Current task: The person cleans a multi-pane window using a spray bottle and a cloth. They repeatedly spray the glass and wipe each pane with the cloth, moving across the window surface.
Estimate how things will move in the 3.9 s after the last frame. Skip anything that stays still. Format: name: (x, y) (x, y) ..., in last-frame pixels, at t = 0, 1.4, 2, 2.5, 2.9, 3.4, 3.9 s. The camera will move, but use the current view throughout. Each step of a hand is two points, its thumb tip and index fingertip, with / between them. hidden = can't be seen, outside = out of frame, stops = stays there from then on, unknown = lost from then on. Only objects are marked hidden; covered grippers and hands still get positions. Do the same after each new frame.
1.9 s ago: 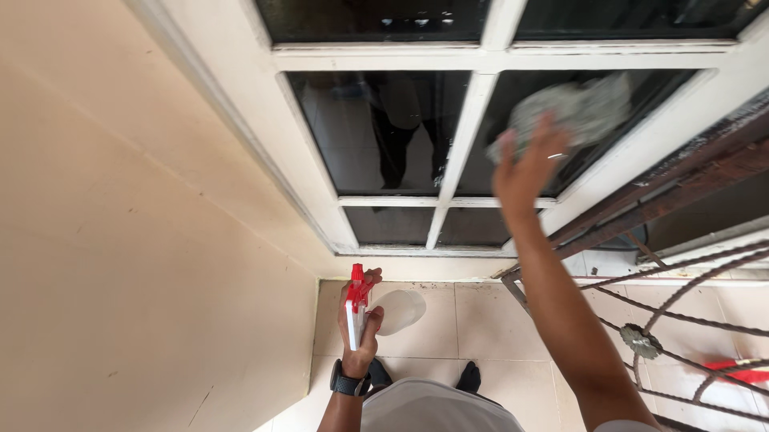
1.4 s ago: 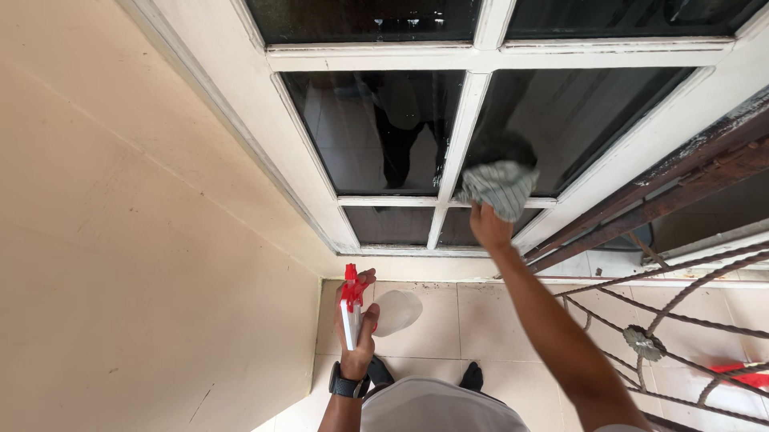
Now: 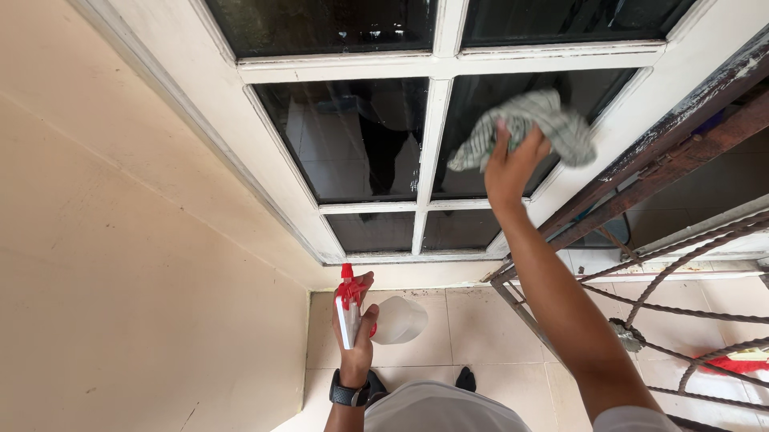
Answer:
translucent spray bottle with red and white trigger: (376, 316) (370, 303) (373, 301) (371, 306) (368, 311) (342, 314) (305, 307)
green and white checked cloth: (525, 131) (544, 111) (500, 118) (454, 121) (559, 122) (397, 105) (379, 132)
left hand: (374, 309)/(361, 279) (368, 293)/(352, 263) (375, 293)/(361, 263) (373, 297)/(358, 265) (370, 300)/(356, 269) (345, 303)/(330, 273) (309, 297)/(292, 268)
right hand: (497, 129)/(523, 120) (558, 104)/(589, 93) (495, 129)/(515, 89) (436, 122)/(470, 87) (548, 126)/(590, 98) (380, 134)/(377, 105) (349, 161)/(358, 125)

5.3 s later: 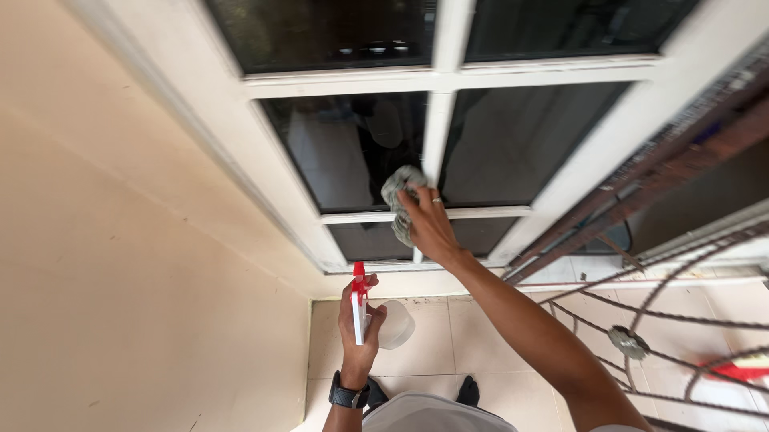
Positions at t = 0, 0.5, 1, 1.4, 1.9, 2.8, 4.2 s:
translucent spray bottle with red and white trigger: (377, 317) (450, 317) (445, 316) (429, 323) (454, 318) (437, 324) (421, 320)
green and white checked cloth: (405, 200) (561, 126) (514, 154) (485, 209) (493, 293) (475, 300) (527, 210)
left hand: (382, 309)/(368, 277) (453, 308)/(443, 274) (449, 308)/(437, 274) (436, 309)/(424, 278) (482, 318)/(466, 278) (453, 313)/(450, 282) (430, 308)/(428, 277)
right hand: (416, 224)/(398, 193) (518, 145)/(546, 113) (518, 143)/(520, 111) (501, 192)/(488, 177) (487, 217)/(472, 198) (487, 274)/(484, 256) (540, 208)/(545, 196)

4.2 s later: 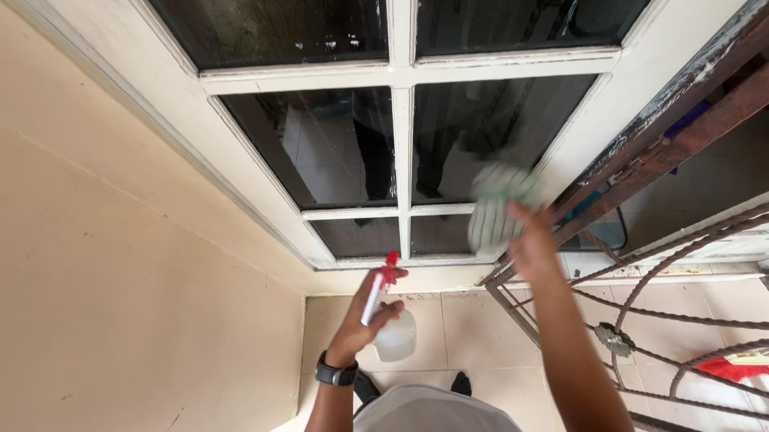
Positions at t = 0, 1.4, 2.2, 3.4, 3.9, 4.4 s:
translucent spray bottle with red and white trigger: (388, 317) (375, 325) (370, 326) (349, 310) stops
green and white checked cloth: (502, 208) (439, 144) (443, 143) (429, 187) (434, 173) (460, 190)
left hand: (398, 305)/(397, 274) (381, 306)/(380, 276) (369, 306)/(361, 275) (339, 291)/(328, 267) stops
right hand: (513, 206)/(522, 194) (443, 164)/(448, 126) (455, 167)/(448, 127) (411, 188)/(448, 182) (414, 187)/(439, 164) (447, 196)/(490, 179)

